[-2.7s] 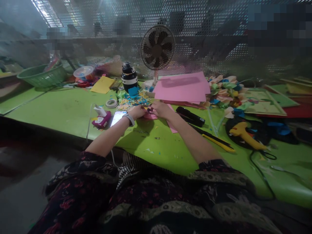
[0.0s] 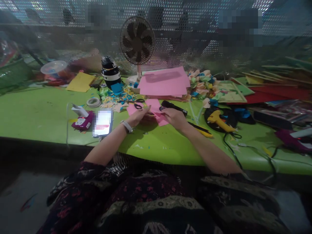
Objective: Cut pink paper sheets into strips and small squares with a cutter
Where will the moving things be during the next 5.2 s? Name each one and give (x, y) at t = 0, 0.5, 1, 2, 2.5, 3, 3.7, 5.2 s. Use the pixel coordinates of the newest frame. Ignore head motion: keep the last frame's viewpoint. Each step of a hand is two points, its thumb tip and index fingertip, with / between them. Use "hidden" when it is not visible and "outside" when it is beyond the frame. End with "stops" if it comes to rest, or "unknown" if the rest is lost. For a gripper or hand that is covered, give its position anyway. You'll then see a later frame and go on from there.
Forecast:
pink paper strip: (156, 112) (149, 110) (153, 108) (159, 106) (158, 107) (159, 105) (155, 103) (154, 106)
left hand: (152, 105)/(152, 115) (152, 109)/(153, 110) (152, 103)/(157, 109) (159, 119)/(158, 116) (159, 117)/(159, 115) (160, 118)/(159, 118) (159, 119)/(157, 120) (147, 123)/(145, 123)
right hand: (163, 114)/(159, 113) (156, 122)/(152, 122) (159, 113)/(161, 116) (162, 109)/(166, 112) (162, 109)/(165, 112) (162, 109)/(165, 113) (156, 119)/(158, 119) (159, 122)/(161, 124)

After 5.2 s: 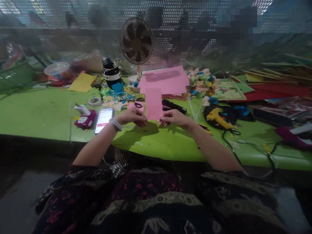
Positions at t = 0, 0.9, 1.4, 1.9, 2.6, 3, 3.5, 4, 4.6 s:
yellow and black cutter: (204, 129) (191, 122) (182, 119) (175, 117) (169, 122) (167, 124) (164, 126) (163, 127) (161, 129)
pink paper strip: (154, 105) (147, 116) stops
left hand: (147, 121)/(145, 122) (145, 117)/(143, 113) (144, 120)/(140, 118) (144, 118)/(139, 117) (144, 118)/(140, 117) (146, 137)/(150, 123) (147, 140)/(150, 124) (146, 137)/(149, 121) (147, 136)/(148, 120)
right hand: (158, 120)/(160, 121) (190, 126)/(189, 123) (185, 124)/(186, 119) (179, 121)/(178, 117) (166, 126)/(167, 122) (168, 127)/(167, 123) (166, 129)/(163, 124) (164, 130)/(163, 127) (160, 131)/(160, 127)

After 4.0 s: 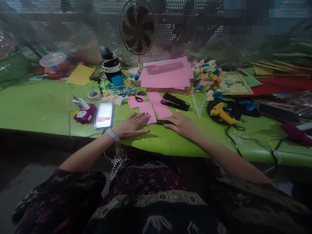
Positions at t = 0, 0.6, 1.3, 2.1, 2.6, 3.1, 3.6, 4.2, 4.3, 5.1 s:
yellow and black cutter: (165, 122) (162, 124) (190, 115) (195, 117) (198, 119) stops
small pink paper square: hidden hidden hidden (134, 105) (130, 101) (132, 100) stops
left hand: (148, 132)/(150, 115) (148, 131)/(150, 115) (147, 129)/(151, 119) (136, 106)/(132, 107) (129, 103)/(125, 103) (130, 103)/(127, 102) (128, 103)/(125, 102) (129, 97)/(127, 102) (130, 97)/(129, 101) (150, 108)/(149, 106)
right hand: (165, 125)/(165, 122) (162, 126)/(161, 122) (188, 117)/(188, 115) (155, 102)/(157, 103) (142, 101)/(144, 103) (141, 96)/(141, 96) (140, 99)/(142, 97) (148, 107)/(148, 104) (149, 108)/(149, 106) (149, 107)/(151, 107)

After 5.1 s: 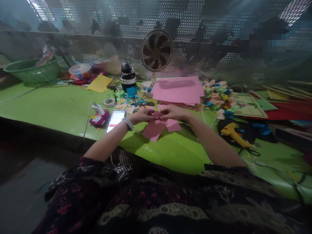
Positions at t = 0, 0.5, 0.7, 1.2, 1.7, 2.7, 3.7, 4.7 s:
pink paper strip: (155, 127) (159, 121) (159, 113) (162, 115) (162, 115) (163, 116) (166, 119) (167, 117)
left hand: (160, 120)/(159, 117) (162, 112)/(160, 113) (161, 110)/(161, 111) (167, 118)/(166, 115) (168, 117)/(166, 117) (167, 117)/(166, 117) (167, 119)/(165, 121) (161, 124)/(160, 118)
right hand: (159, 119)/(160, 119) (165, 124)/(161, 123) (166, 119)/(165, 120) (168, 116)/(169, 120) (168, 117)/(170, 121) (169, 115)/(172, 119) (166, 117)/(170, 122) (167, 118)/(171, 122)

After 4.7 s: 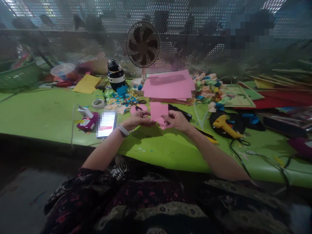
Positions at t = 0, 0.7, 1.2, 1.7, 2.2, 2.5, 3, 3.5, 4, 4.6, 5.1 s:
yellow and black cutter: (206, 136) (206, 136) (206, 136) (206, 136) (193, 129) (192, 129) (173, 129) (175, 126) (173, 127) (170, 130) (170, 132)
pink paper strip: (159, 114) (156, 114) (156, 113) (153, 120) (148, 125) stops
left hand: (153, 122)/(152, 116) (156, 123)/(153, 118) (154, 120)/(151, 115) (142, 124)/(141, 118) (146, 131)/(145, 121) (148, 130)/(144, 123) (148, 130)/(144, 120) (148, 130)/(146, 123) (147, 129)/(146, 120) (149, 129)/(152, 118) (148, 144)/(152, 126)
right hand: (159, 116)/(163, 119) (158, 124)/(161, 124) (161, 116)/(164, 119) (152, 126)/(159, 128) (193, 132)/(190, 125) (197, 135)/(192, 128) (179, 134)/(173, 128) (180, 131)/(174, 125) (179, 132)/(173, 125) (173, 134)/(166, 129) (172, 133)/(171, 130)

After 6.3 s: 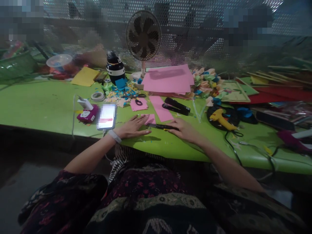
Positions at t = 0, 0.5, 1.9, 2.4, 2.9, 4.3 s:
yellow and black cutter: (167, 127) (176, 126) (164, 125) (161, 126) (173, 128) (214, 132)
pink paper strip: (150, 120) (149, 120) (150, 119) (150, 119) (148, 119) (135, 106)
left hand: (148, 132)/(151, 117) (149, 130)/(150, 118) (147, 123)/(151, 117) (147, 124)/(152, 117) (148, 121)/(148, 110) (132, 107)/(129, 105)
right hand: (168, 129)/(162, 126) (177, 128)/(173, 125) (163, 128)/(158, 124) (161, 128)/(156, 125) (175, 131)/(168, 128) (143, 103)/(141, 104)

